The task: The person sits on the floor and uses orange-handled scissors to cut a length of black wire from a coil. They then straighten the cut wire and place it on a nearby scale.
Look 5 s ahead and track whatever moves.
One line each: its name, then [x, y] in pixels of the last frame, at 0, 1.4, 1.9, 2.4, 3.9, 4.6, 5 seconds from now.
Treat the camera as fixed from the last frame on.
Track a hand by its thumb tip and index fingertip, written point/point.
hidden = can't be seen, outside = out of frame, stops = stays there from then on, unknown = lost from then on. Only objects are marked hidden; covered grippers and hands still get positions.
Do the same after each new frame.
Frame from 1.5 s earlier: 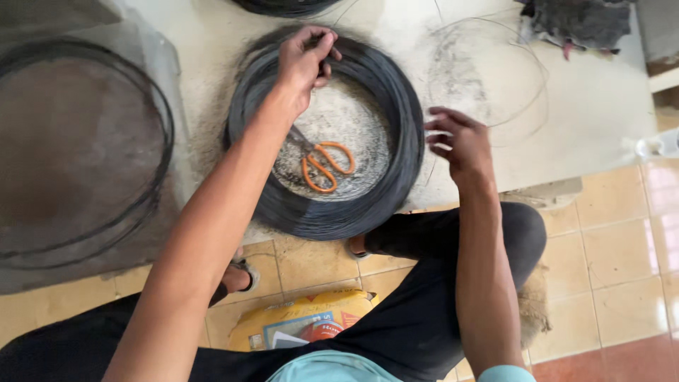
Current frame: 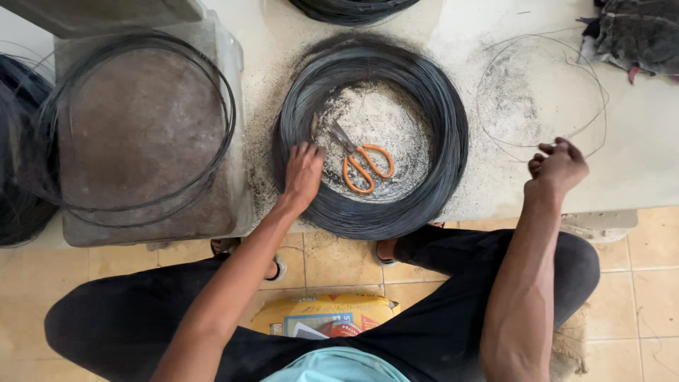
left hand: [318, 162]/[323, 149] [310, 105]/[300, 97] [288, 104]/[290, 101] [338, 200]/[341, 185] [346, 209]/[346, 203] [356, 228]/[355, 219] [363, 223]/[358, 219]
right hand: [558, 150]/[553, 139] [451, 95]/[448, 92] [459, 98]/[454, 93] [436, 155]/[443, 123] [386, 216]/[388, 206] [421, 180]/[425, 182] [434, 173]/[442, 182]

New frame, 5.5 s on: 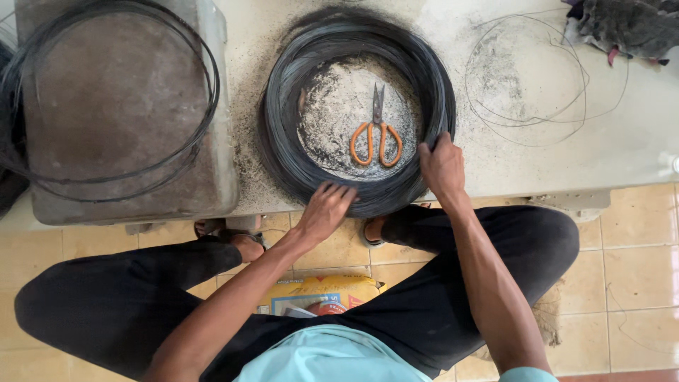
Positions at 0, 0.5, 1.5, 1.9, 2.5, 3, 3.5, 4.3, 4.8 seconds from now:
left hand: [355, 205]/[353, 197] [350, 206]/[354, 199] [370, 114]/[389, 95] [377, 60]/[414, 34] [416, 35]/[407, 43] [356, 31]/[364, 25] [353, 25]/[360, 26] [354, 26]/[354, 25] [344, 14]/[345, 16]
right hand: [419, 147]/[430, 151] [427, 136]/[434, 135] [440, 119]/[437, 115] [442, 117]/[434, 117] [426, 66]/[429, 66] [431, 69]/[421, 69] [436, 57]/[424, 60] [437, 71]/[428, 76] [441, 79]/[433, 73]

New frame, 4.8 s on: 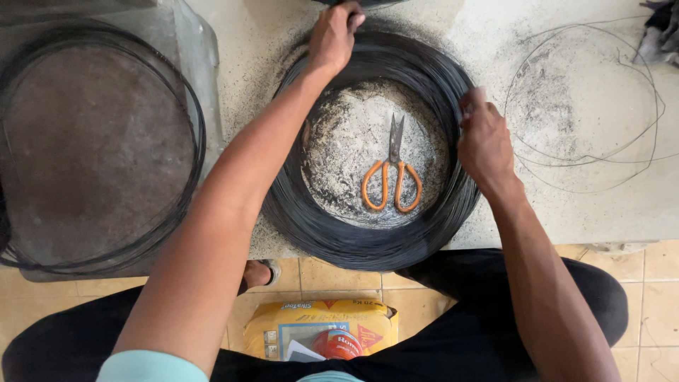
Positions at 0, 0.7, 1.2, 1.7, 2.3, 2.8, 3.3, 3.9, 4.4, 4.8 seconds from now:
left hand: [356, 20]/[358, 21] [336, 22]/[344, 27] [330, 36]/[334, 35] [352, 42]/[354, 32] [372, 49]/[372, 46] [378, 37]/[378, 35] [375, 40]/[369, 49] [365, 48]/[355, 59] [374, 49]/[374, 49] [356, 61]/[370, 37]
right hand: [475, 116]/[465, 107] [486, 83]/[477, 97] [479, 94]/[467, 105] [478, 109]/[468, 92] [460, 95]/[451, 103] [476, 88]/[457, 97] [438, 119]/[442, 120] [432, 117]/[435, 118] [422, 112]/[387, 95] [355, 88]/[373, 48]

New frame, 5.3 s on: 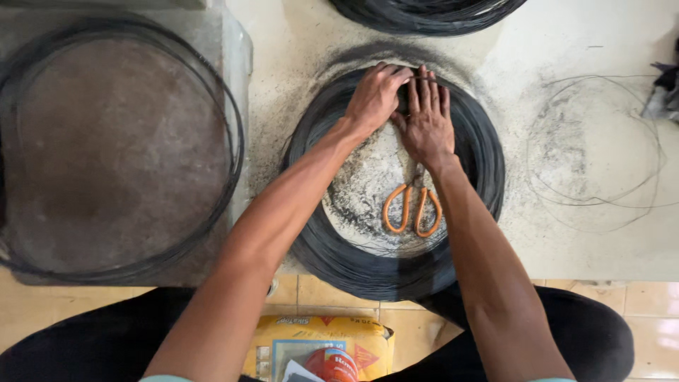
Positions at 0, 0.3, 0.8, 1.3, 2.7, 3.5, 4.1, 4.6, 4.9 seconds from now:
large coil of black wire: [393, 183] [393, 180] [392, 195] [391, 192] [396, 197] [394, 199] [397, 197] [398, 206] [395, 214]
left hand: [391, 87]/[410, 72] [396, 87]/[416, 73] [386, 101]/[395, 82] [384, 94]/[391, 82] [384, 105]/[372, 114] [376, 102]/[365, 112] [392, 89]/[377, 104] [387, 115]/[370, 129] [390, 124]/[377, 131]
right hand: [390, 112]/[412, 75] [393, 109]/[414, 71] [388, 114]/[411, 72] [390, 111]/[412, 72] [387, 114]/[408, 73] [387, 113]/[407, 73] [399, 134]/[409, 93] [419, 230]/[417, 210] [339, 233]/[353, 202]

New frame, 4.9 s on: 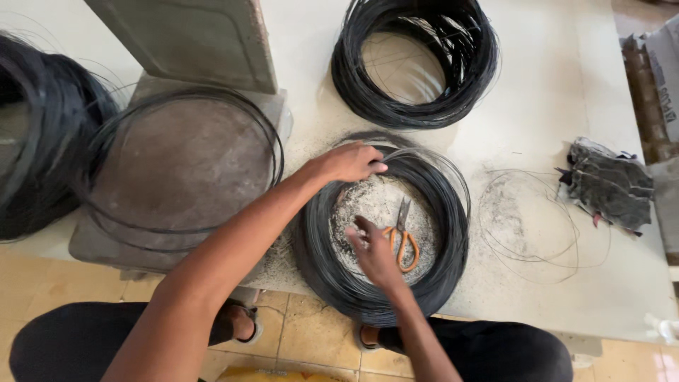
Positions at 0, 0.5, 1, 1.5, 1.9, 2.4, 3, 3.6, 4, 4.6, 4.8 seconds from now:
left hand: [384, 167]/[374, 174] [379, 176]/[375, 172] [377, 157]/[370, 168] [357, 163]/[353, 171] [367, 144]/[339, 139] [359, 154]/[342, 169] [365, 152]/[356, 170] [359, 161]/[357, 176] [368, 157]/[367, 172] [358, 161]/[361, 175] [342, 170]/[348, 184]
right hand: [344, 232]/[354, 218] [310, 219]/[309, 234] [328, 221]/[317, 234] [322, 236]/[314, 247] [324, 235]/[312, 240] [324, 246]/[315, 248] [313, 255]/[308, 253] [319, 260]/[315, 257] [329, 272]/[340, 255] [423, 298]/[413, 296] [459, 287]/[458, 291]

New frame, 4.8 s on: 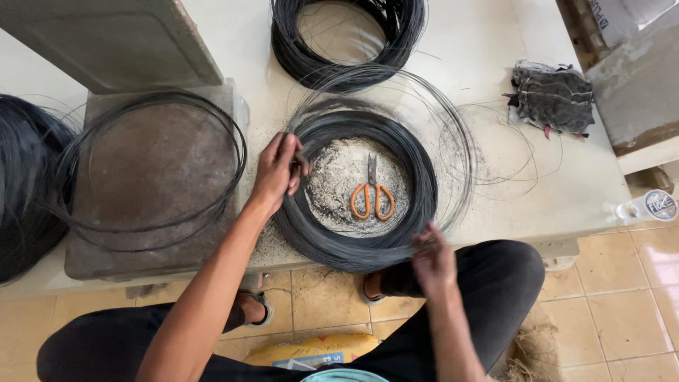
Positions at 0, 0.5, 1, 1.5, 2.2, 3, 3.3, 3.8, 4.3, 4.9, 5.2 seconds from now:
orange-handled scissors: [371, 189] [371, 189] [371, 189] [371, 189] [371, 189] [368, 192] [368, 181] [335, 162] [343, 176] [331, 210] [339, 215]
left hand: [293, 138]/[302, 149] [280, 148]/[289, 159] [283, 154]/[292, 163] [274, 172]/[269, 165] [287, 181]/[290, 177] [303, 182]/[291, 162] [302, 183]/[300, 168] [299, 188]/[300, 170] [304, 192]/[303, 185] [316, 206]/[313, 197] [320, 206]/[317, 199]
right hand: [431, 221]/[431, 224] [480, 144]/[472, 151] [496, 144]/[487, 151] [476, 145]/[468, 147] [458, 151]/[454, 155] [360, 210]/[380, 209] [363, 203]/[372, 199] [303, 171]/[317, 175] [319, 189]/[331, 185] [317, 215]/[336, 222] [335, 222]/[347, 225]

